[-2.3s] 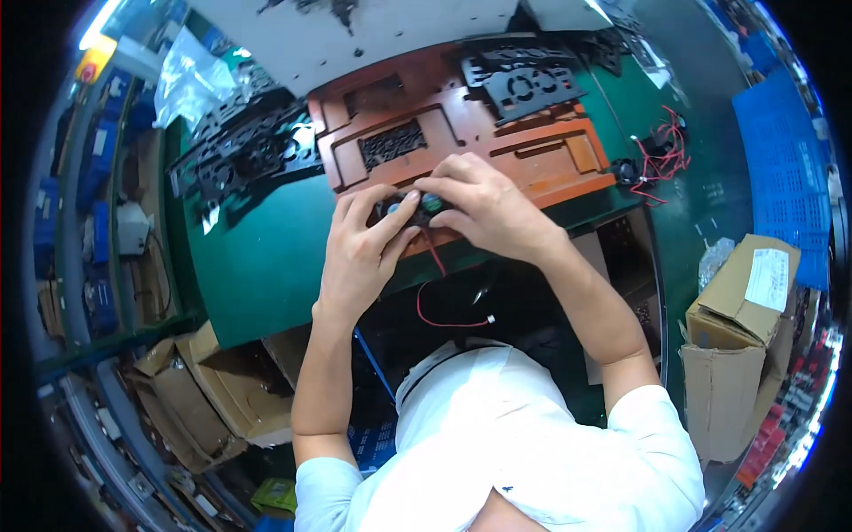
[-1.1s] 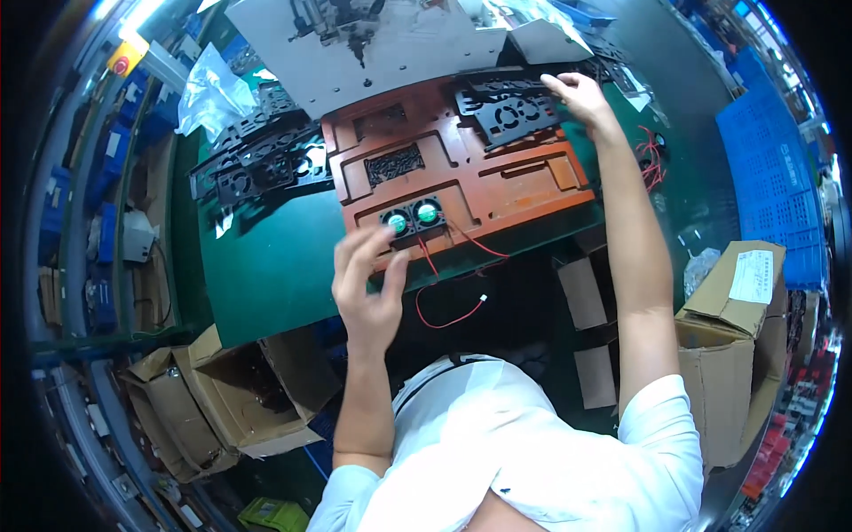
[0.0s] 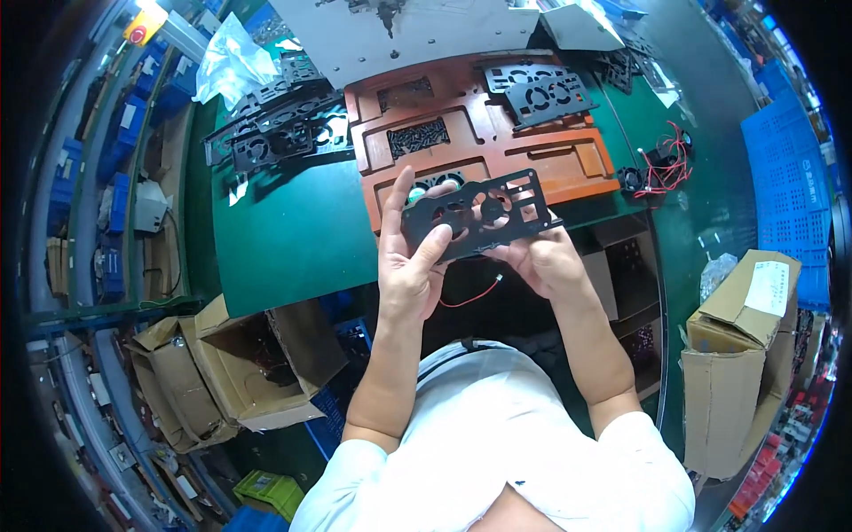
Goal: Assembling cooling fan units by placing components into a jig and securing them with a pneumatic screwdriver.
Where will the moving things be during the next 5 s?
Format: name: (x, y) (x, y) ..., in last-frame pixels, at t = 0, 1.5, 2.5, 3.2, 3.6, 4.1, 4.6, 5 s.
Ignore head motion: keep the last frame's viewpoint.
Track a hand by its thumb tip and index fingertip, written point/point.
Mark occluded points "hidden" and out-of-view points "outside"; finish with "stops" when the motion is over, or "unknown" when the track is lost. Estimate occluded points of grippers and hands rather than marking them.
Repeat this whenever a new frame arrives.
black metal fan bracket: (475, 215) (443, 193) (447, 194) (445, 195) (451, 190) stops
pneumatic screwdriver: (383, 9) (383, 9) (383, 9) (383, 9) outside (430, 17) (454, 51) (481, 93)
left hand: (447, 229)/(409, 171) (448, 234)/(408, 178) (452, 232)/(443, 197) stops
right hand: (508, 241)/(501, 186) (476, 220)/(473, 168) (480, 224)/(475, 181) (480, 62)/(471, 33) outside unknown

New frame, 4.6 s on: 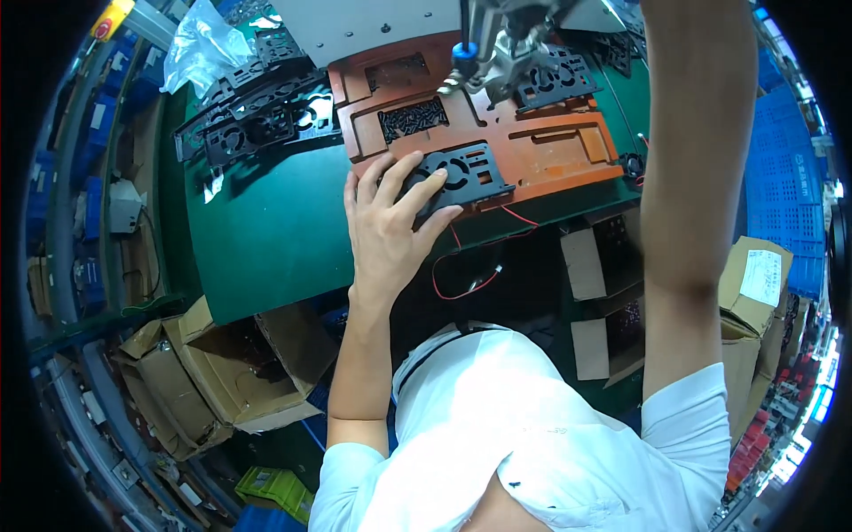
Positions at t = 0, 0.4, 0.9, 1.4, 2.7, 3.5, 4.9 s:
pneumatic screwdriver: (463, 19) (505, 76) (498, 80) (482, 83) (464, 136) (452, 152) hidden
left hand: (453, 211)/(439, 177) (453, 210)/(442, 176) (452, 212)/(442, 176) (450, 211)/(441, 178) (450, 206)/(432, 190) (452, 207)/(431, 171) (432, 184)/(420, 157)

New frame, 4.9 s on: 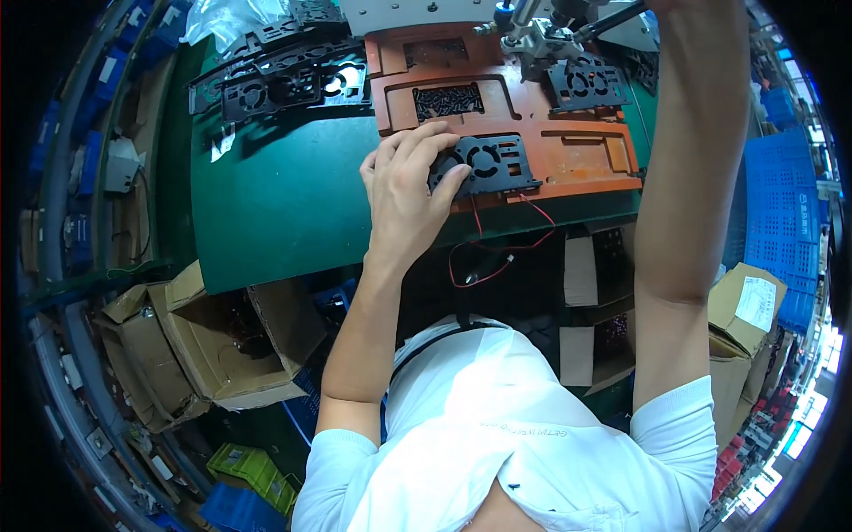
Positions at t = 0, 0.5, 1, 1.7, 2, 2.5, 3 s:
pneumatic screwdriver: hidden hidden hidden (514, 69) (496, 72) (473, 65) (525, 72)
left hand: (460, 170)/(452, 141) (461, 170)/(450, 140) (460, 171)/(450, 142) (463, 173)/(452, 150) (462, 180)/(450, 150) (459, 190)/(441, 148) (454, 195)/(434, 155)

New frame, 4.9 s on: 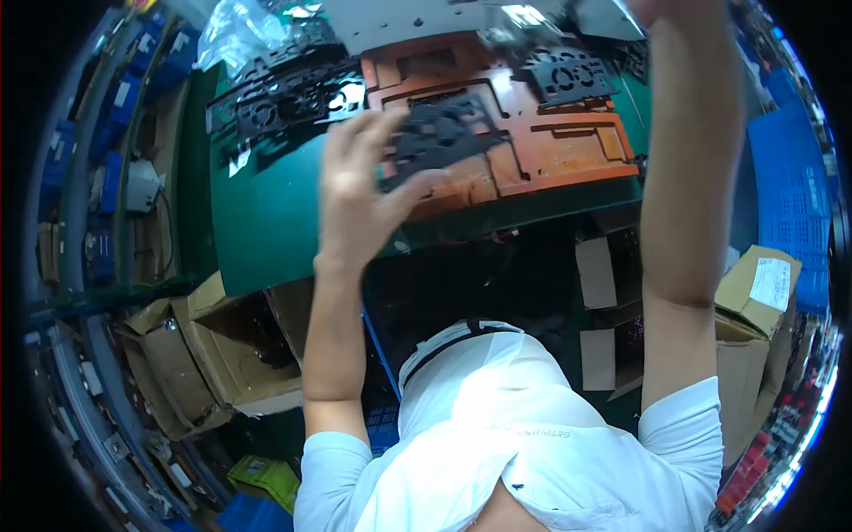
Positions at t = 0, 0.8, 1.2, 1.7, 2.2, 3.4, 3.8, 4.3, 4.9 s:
black metal fan bracket: (437, 136) (287, 224) stops
pneumatic screwdriver: (530, 24) outside stops
black cooling fan with green label: hidden hidden hidden hidden hidden (652, 110) (692, 70) (716, 82) (777, 94)
black cooling fan with green label: hidden hidden hidden hidden hidden hidden (699, 80) (725, 96) (783, 112)
left hand: (412, 186)/(372, 128) (467, 367)/(466, 341) (494, 365)/(510, 344) (519, 362)/(525, 340) (524, 346)/(531, 332) (527, 356)/(540, 343) (524, 351)/(541, 338) (533, 305)/(548, 287) (527, 289)/(534, 272)

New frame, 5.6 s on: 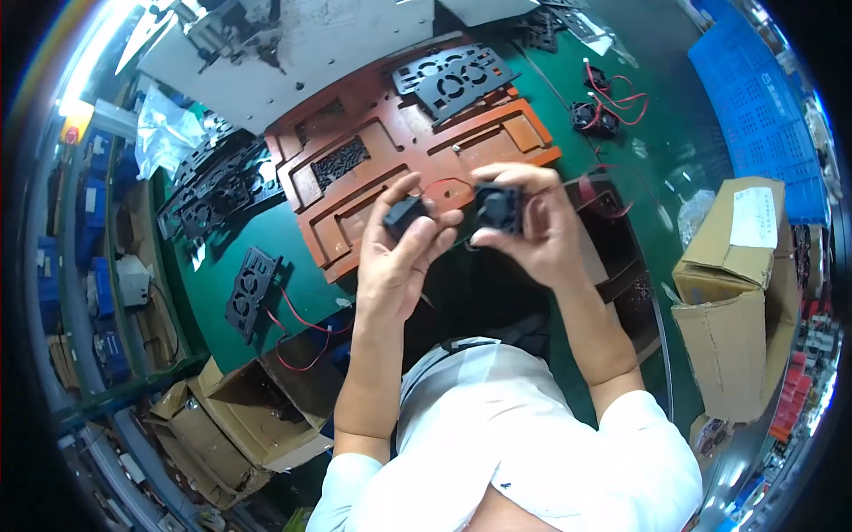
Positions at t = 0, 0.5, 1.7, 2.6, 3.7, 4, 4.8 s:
black cooling fan with green label: (406, 218) (276, 214) (238, 249) (78, 203) (408, 332) (414, 309) (357, 221)
black cooling fan with green label: (498, 209) (299, 206) (260, 239) (99, 227) (497, 178) (426, 193) (409, 200)
left hand: (426, 222)/(411, 177) (275, 222)/(252, 176) (243, 253)/(202, 203) (78, 240)/(78, 205) (422, 348)/(435, 324) (436, 349)/(447, 323) (367, 235)/(359, 214)
right hand: (471, 246)/(500, 180) (386, 335)/(375, 285) (406, 267)/(395, 268) (359, 374)/(330, 377) (507, 191)/(494, 151) (437, 218)/(436, 171) (418, 220)/(401, 175)

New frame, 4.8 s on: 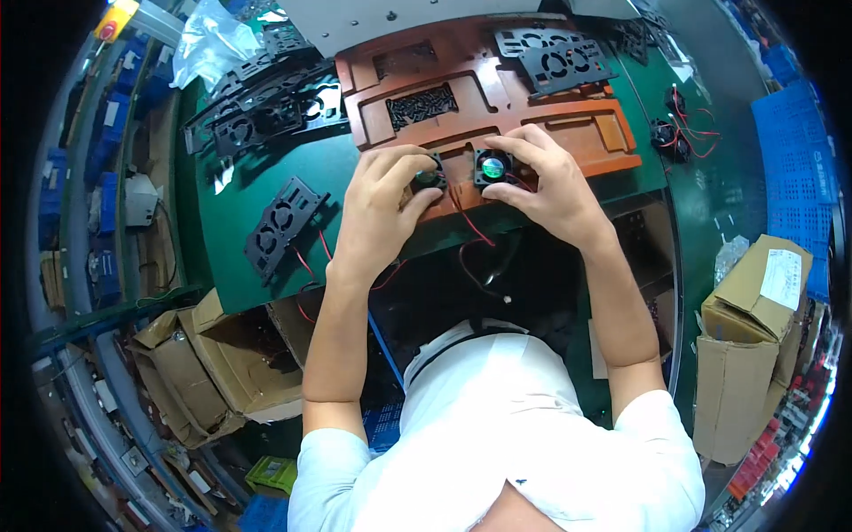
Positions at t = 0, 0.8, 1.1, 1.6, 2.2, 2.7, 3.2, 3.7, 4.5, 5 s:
black cooling fan with green label: (493, 166) (434, 194) (438, 220) (464, 165) (459, 168) (460, 163) (460, 163) hidden hidden hidden
black metal fan bracket: (566, 64) (566, 64) (566, 64) (566, 64) (566, 64) (561, 66) (484, 67) (449, 181) (457, 171) (460, 172)
left hand: (433, 193)/(431, 168) (445, 205)/(439, 168) (452, 221)/(440, 183) (445, 195)/(443, 142) (436, 193)/(444, 162) (445, 188)/(443, 148) (388, 261)/(410, 214) (452, 298)/(447, 239) (467, 206)/(421, 143) (465, 209)/(427, 149)
right hand: (491, 190)/(486, 139) (472, 210)/(468, 204) (470, 245)/(468, 208) (472, 180)/(459, 140) (465, 187)/(450, 144) (597, 82)/(569, 28) (531, 104)/(535, 57) (488, 196)/(471, 138) (484, 197)/(482, 127) (484, 200)/(480, 136)

